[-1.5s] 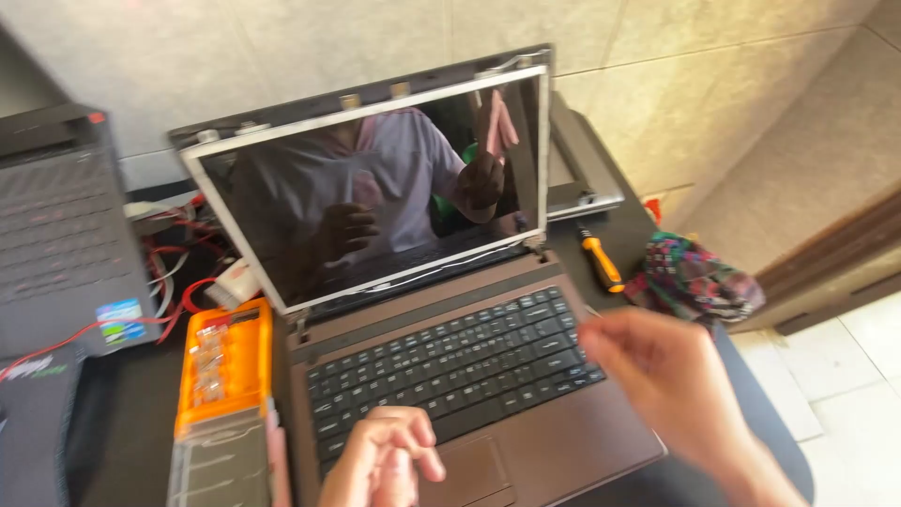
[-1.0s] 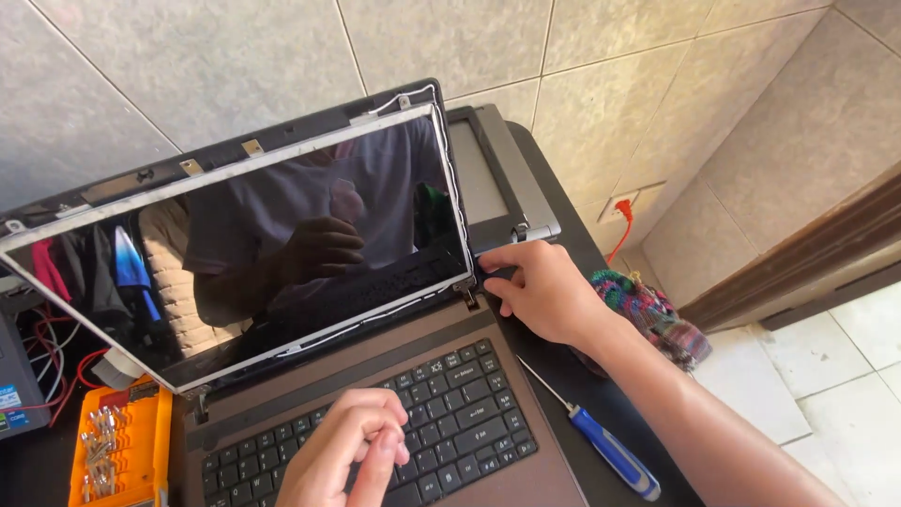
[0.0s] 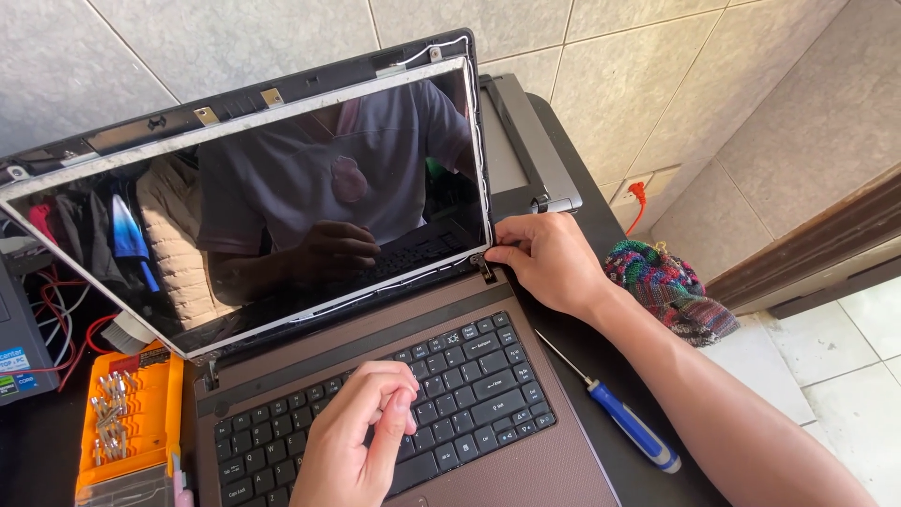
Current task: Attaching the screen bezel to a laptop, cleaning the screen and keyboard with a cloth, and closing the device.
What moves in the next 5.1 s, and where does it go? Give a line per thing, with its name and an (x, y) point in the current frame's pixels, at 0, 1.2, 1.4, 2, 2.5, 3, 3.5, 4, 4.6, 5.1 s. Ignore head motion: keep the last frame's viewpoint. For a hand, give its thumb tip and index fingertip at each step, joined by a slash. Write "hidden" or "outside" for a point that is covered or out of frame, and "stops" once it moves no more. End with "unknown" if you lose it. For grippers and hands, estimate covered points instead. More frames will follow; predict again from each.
brown Acer laptop: (355, 313) (355, 313) (355, 313) (355, 313) (355, 313) (355, 313) (355, 313) (355, 313) (355, 283) (372, 328)
left hand: (400, 396)/(420, 407) (401, 395)/(421, 408) (401, 396)/(418, 408) (405, 443)/(403, 445) (92, 491)/(99, 478) (105, 430)/(115, 416) (187, 426)/(197, 394) (189, 350)/(161, 319) (186, 308)/(204, 292) (195, 346)/(216, 324)
right hand: (488, 249)/(506, 264) (495, 263)/(495, 254) (493, 260)/(490, 252) (500, 260)/(500, 248) (525, 245)/(525, 234) (560, 212)/(558, 202) (500, 152)/(521, 133) (501, 142)/(516, 132) (466, 211)/(473, 182) (509, 243)/(515, 250)

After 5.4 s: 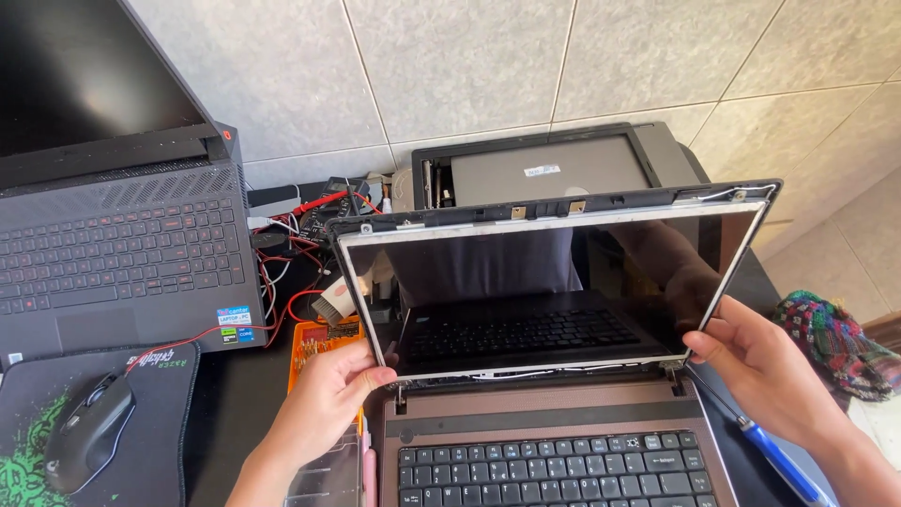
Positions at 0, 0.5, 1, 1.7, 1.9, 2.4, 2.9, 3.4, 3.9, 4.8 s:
black Acer screen bezel: (538, 169) (538, 169) (538, 169) (538, 169) (561, 156) (585, 163) (676, 106) (874, 60) (733, 136) (508, 259)
left hand: (394, 369)/(411, 362) (402, 357)/(389, 376) (395, 357)/(382, 376) (353, 335)/(361, 329) (324, 327)/(347, 324) (297, 341)/(329, 336) (276, 356)/(311, 354) (280, 362)/(314, 357) (304, 376)/(320, 353) (368, 352)/(340, 303)
right hand: (689, 338)/(670, 313) (674, 327)/(651, 310) (670, 320)/(698, 346) (693, 227)/(688, 216) (704, 218)/(702, 216) (730, 193)/(709, 201) (841, 170)/(817, 186) outside unknown

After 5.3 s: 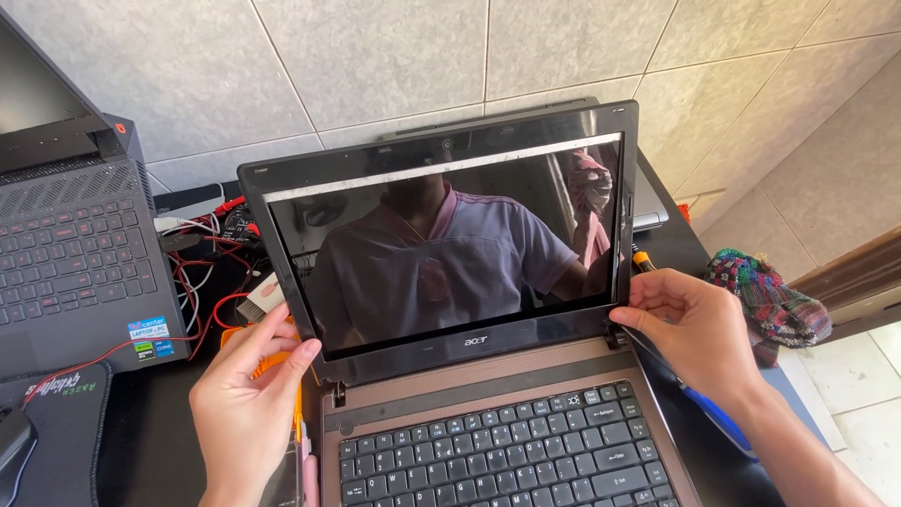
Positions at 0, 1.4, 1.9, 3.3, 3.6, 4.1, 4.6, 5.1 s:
brown Acer laptop: (480, 363) (476, 360) (477, 363) (461, 345) stops
left hand: (313, 348)/(286, 306) (315, 347)/(298, 331) (315, 349)/(309, 312) (267, 234)/(281, 210) (265, 229)/(273, 206) (292, 194)/(302, 196) (297, 190)/(298, 195) (387, 145)/(409, 150)
right hand: (614, 316)/(627, 300) (607, 315)/(624, 293) (610, 315)/(616, 293) (625, 148)/(606, 164) (627, 152)/(612, 167) (580, 132)/(568, 128) (569, 134)/(570, 129) (439, 149)/(435, 141)

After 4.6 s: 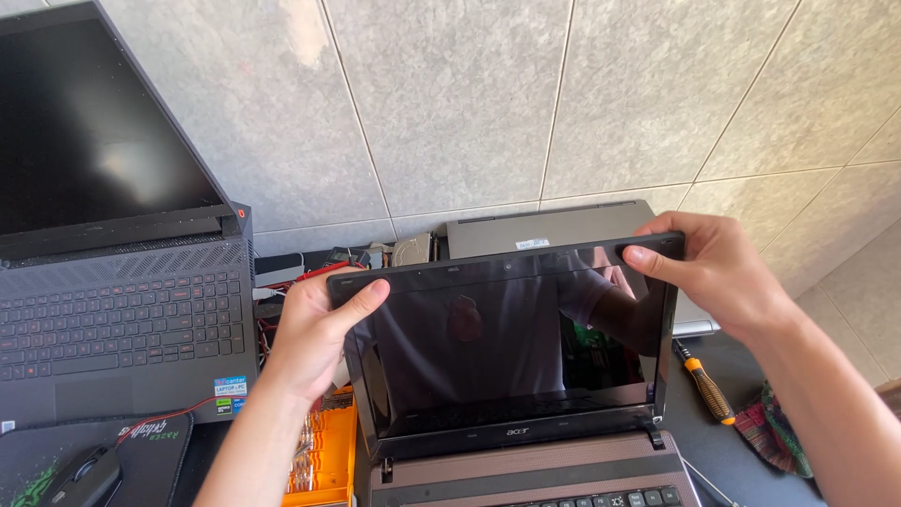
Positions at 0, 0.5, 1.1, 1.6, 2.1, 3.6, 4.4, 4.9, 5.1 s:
left hand: (386, 290)/(385, 293) (471, 268)/(486, 268) (497, 274)/(496, 274) (423, 287)/(411, 251) (367, 374)/(382, 341) (379, 417)/(393, 388) (383, 446)/(395, 418) (388, 446)/(397, 415) (392, 439)/(397, 412)
right hand: (627, 257)/(627, 251) (514, 272)/(507, 259) (507, 279)/(502, 261) (555, 283)/(546, 247) (675, 320)/(656, 299) (635, 399)/(613, 374) (631, 420)/(613, 373) (623, 417)/(610, 371) (618, 409)/(613, 380)

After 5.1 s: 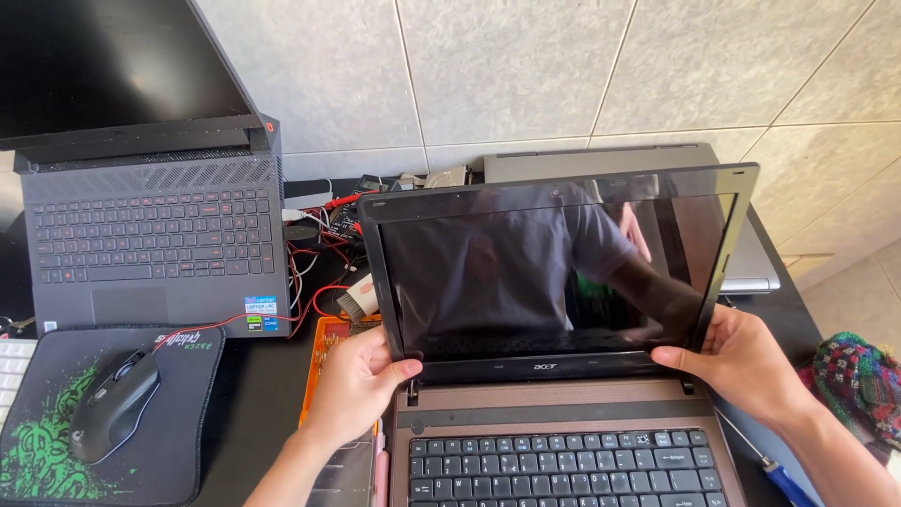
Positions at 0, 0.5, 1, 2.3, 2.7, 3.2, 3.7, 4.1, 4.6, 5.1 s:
left hand: (418, 367)/(424, 342) (379, 292)/(385, 260) (382, 257)/(397, 237) (394, 310)/(393, 337) (396, 333)/(421, 307) (409, 363)/(424, 323) (416, 380)/(427, 339) (417, 377)/(425, 345) (422, 375)/(427, 359) (422, 390)/(428, 353)
right hand: (652, 358)/(651, 330) (683, 314)/(677, 273) (434, 226)/(423, 148) (351, 264)/(375, 253) (345, 243)/(403, 238) (494, 208)/(546, 220) (666, 192)/(662, 188) (722, 258)/(692, 239) (658, 359)/(646, 312) (653, 383)/(654, 340)

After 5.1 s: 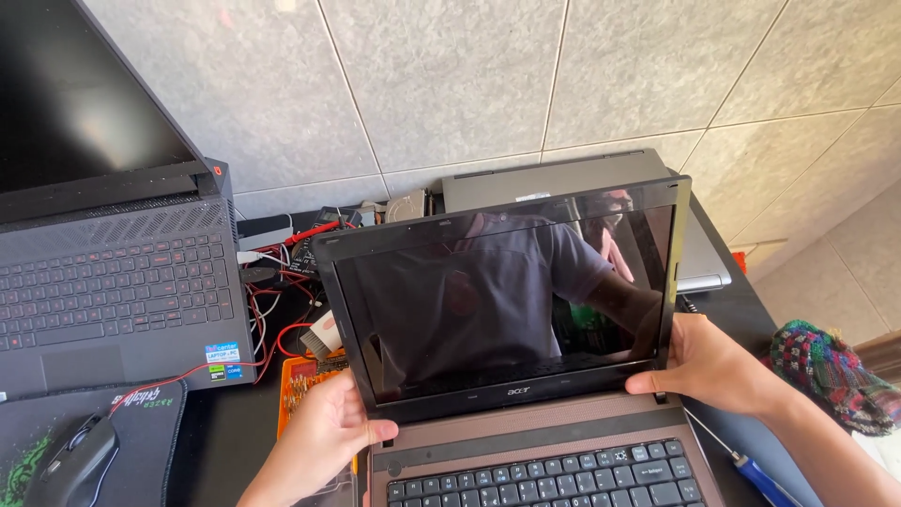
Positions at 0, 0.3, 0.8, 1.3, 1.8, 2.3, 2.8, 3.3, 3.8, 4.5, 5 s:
black Acer screen bezel: (507, 303) (507, 303) (501, 306) (501, 302) (509, 308) (521, 300) (526, 298) (527, 302) (525, 303) (524, 303) (515, 297)
left hand: (395, 421)/(399, 382) (390, 412)/(391, 395) (391, 411)/(392, 380) (375, 371)/(382, 326) (388, 401)/(384, 394) (367, 376)/(375, 396) (373, 368)/(388, 336) (371, 367)/(387, 339) (353, 321)/(370, 293) (354, 308)/(361, 285) (344, 306)/(362, 303)
right hand: (622, 387)/(620, 344) (616, 379)/(647, 364) (615, 376)/(617, 350) (656, 318)/(626, 285) (645, 369)/(645, 362) (655, 344)/(667, 361) (659, 331)/(646, 319) (669, 319)/(657, 325) (679, 261)/(664, 269) (684, 249)/(667, 269) (705, 233)/(688, 280)

